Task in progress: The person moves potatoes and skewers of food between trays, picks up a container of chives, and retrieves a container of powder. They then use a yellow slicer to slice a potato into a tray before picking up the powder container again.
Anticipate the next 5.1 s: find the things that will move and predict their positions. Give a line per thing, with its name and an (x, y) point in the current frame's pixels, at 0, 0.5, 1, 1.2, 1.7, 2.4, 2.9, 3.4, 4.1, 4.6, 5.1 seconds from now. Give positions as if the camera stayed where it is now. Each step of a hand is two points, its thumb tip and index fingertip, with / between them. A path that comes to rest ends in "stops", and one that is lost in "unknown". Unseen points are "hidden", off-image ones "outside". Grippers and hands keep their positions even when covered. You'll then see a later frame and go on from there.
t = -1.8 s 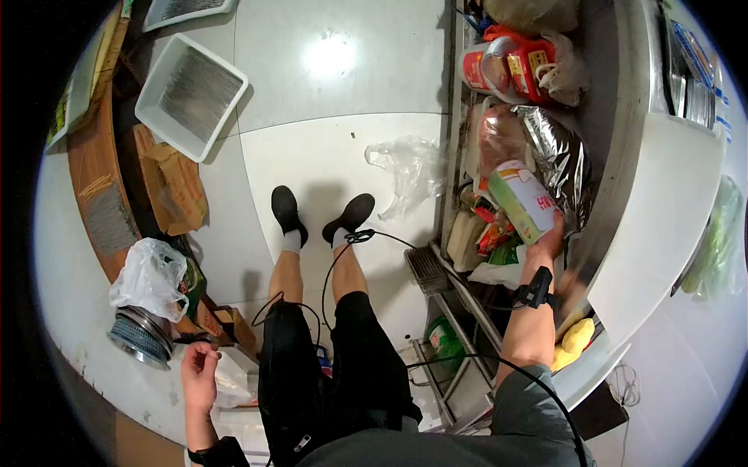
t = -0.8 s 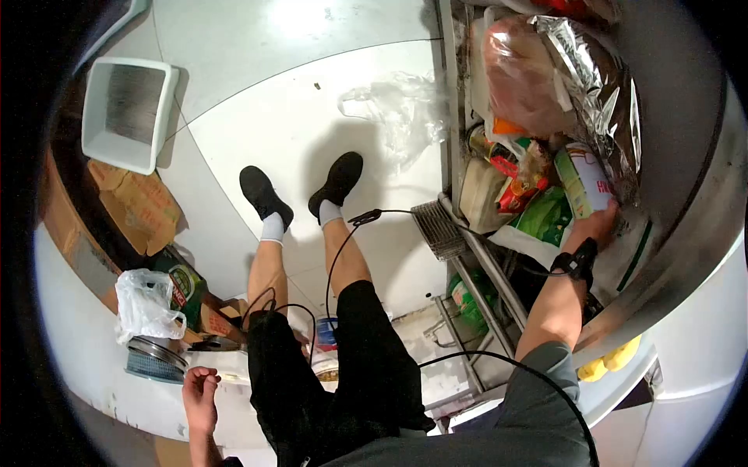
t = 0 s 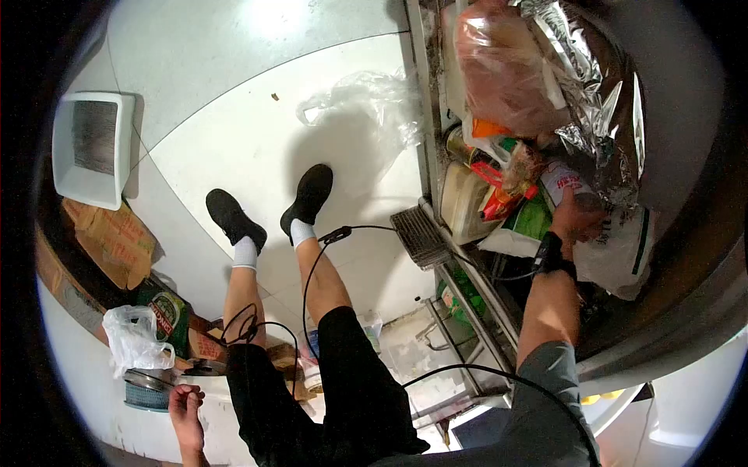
white and green powder canister: (568, 187) (566, 183) (560, 197) (551, 202) (533, 208) (534, 208) (538, 208) (556, 204) (564, 227) (481, 311) (502, 181)
left hand: (191, 390)/(190, 387) (197, 386)/(196, 385) (193, 386)/(193, 383) (200, 383)/(198, 382) (191, 385)/(192, 385) (189, 382)/(188, 378) (181, 381)/(180, 377) (188, 380)/(185, 378) (172, 384)/(168, 380) (147, 405)/(143, 399) unknown
right hand: (567, 181)/(606, 211) (560, 167)/(596, 171) (558, 193)/(593, 206) (555, 201)/(584, 234) (519, 212)/(523, 249) (519, 211)/(526, 249) (533, 214)/(529, 253) (574, 217)/(576, 233) (575, 262)/(576, 247) (509, 324)/(528, 326) (601, 309)/(669, 239)

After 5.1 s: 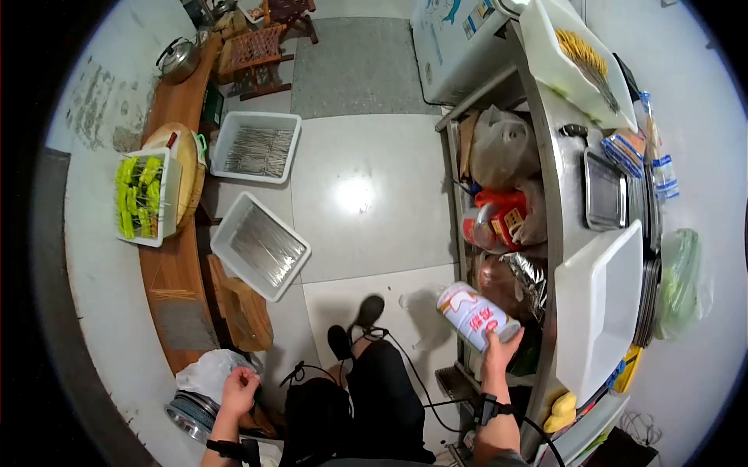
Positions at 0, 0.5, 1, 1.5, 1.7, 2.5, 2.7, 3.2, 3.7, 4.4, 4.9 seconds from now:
white and green powder canister: (476, 316) (467, 158) (505, 147) (479, 221) (457, 226) (522, 180) (532, 170) (526, 182) (532, 192) hidden hidden
left hand: (256, 376)/(252, 374) (239, 291)/(236, 293) (230, 208)/(228, 209) (230, 190)/(229, 193) (232, 191)/(231, 194) (241, 206)/(239, 206) (242, 211)/(241, 210) (259, 211)/(257, 212) (261, 216)/(259, 218) (271, 181)/(270, 182) (369, 113)/(362, 114)
right hand: (490, 329)/(522, 323) (475, 164)/(514, 162) (523, 139)/(515, 157) (490, 211)/(521, 236) (467, 220)/(502, 237) (534, 178)/(533, 195) (546, 159)/(545, 178) (539, 165)/(542, 180) (551, 173)/(560, 189) (480, 233)/(483, 239) (485, 404)/(473, 411)

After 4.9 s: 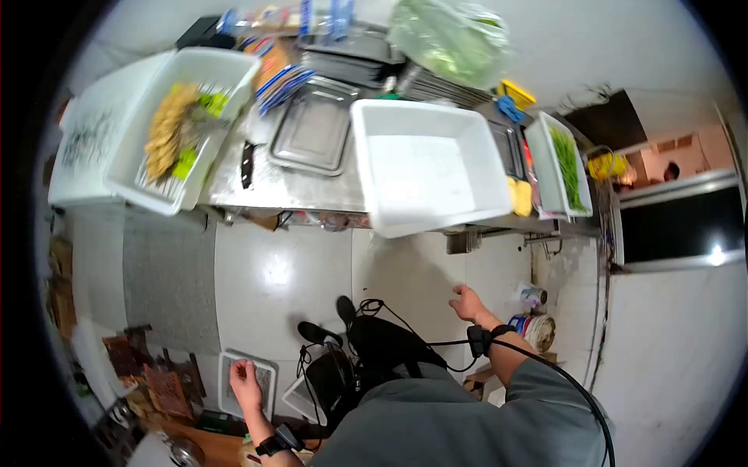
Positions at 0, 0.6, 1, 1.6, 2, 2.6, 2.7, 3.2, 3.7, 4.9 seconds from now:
yellow mandoline slicer: (515, 95) (515, 95) (515, 95) (513, 86) (501, 89) (524, 82) (534, 78) (586, 126) (438, 152) (469, 170)
left hand: (247, 360)/(247, 361) (422, 282)/(407, 279) (461, 245)/(445, 240) (445, 252)/(431, 253) (458, 250)/(449, 254) (450, 251)/(437, 257) (446, 243)/(432, 248) (379, 216)/(357, 209) (392, 210)/(369, 203) (391, 205)/(370, 196)
right hand: (450, 289)/(455, 292) (512, 300)/(510, 308) (564, 227)/(562, 232) (537, 97)/(537, 96) (518, 89)/(515, 87) (538, 82)/(537, 79) (549, 80)/(548, 77) (603, 135)/(603, 130) (460, 150)/(452, 157) (489, 167)/(482, 175)

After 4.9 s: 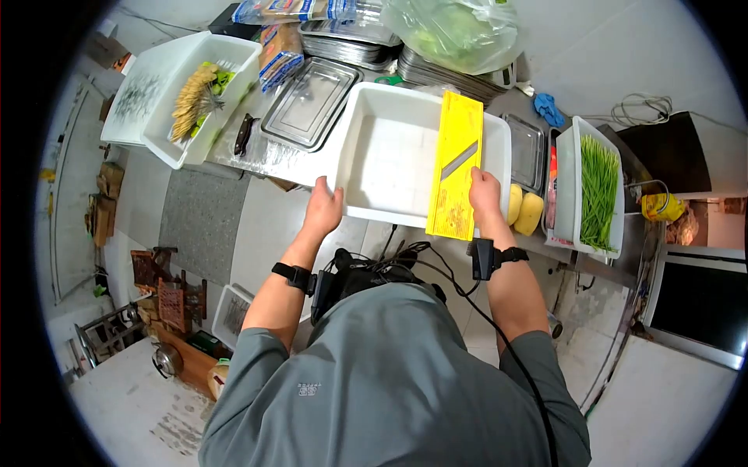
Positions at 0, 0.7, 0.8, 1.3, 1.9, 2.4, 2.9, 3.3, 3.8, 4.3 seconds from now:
large peeled potato: (528, 214) (530, 213) (528, 214) (526, 212) (541, 220) (520, 208) (480, 187) stops
left hand: (339, 187)/(325, 175) (432, 235)/(428, 247) (437, 228)/(437, 239) (432, 205)/(446, 212) (436, 205)/(448, 211) (448, 214)/(451, 219) (450, 219)/(452, 216) (450, 218)/(452, 216) (442, 209)/(428, 196) (446, 212)/(431, 185)
right hand: (472, 166)/(466, 174) (533, 216)/(542, 215) (533, 225)/(547, 222) (525, 211)/(543, 216) (546, 229)/(555, 217) (531, 223)/(539, 195) (466, 190)/(491, 161) (462, 185)/(493, 157) (461, 183)/(493, 155) (465, 184)/(499, 158)

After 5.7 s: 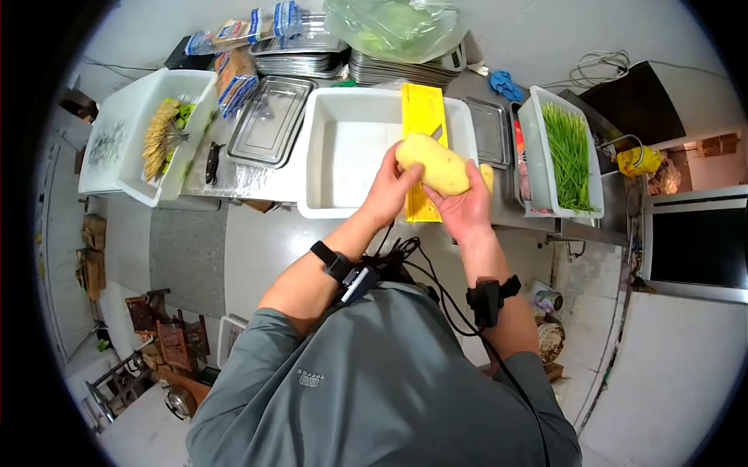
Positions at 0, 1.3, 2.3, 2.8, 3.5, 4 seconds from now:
large peeled potato: (434, 163) (349, 204) (230, 260) (155, 277) (116, 253) (102, 268)
smaller peeled potato: (486, 177) (508, 180) (489, 179) (489, 179) (489, 179) hidden
left hand: (418, 160)/(414, 141) (325, 182)/(352, 170) (200, 256)/(219, 230) (137, 273)/(148, 252) (103, 253)/(110, 235) (90, 270)/(96, 255)
right hand: (469, 161)/(443, 153) (519, 184)/(500, 177) (500, 206)/(504, 209) (386, 166)/(398, 163) (182, 42)/(180, 49) (124, 161)/(121, 164)

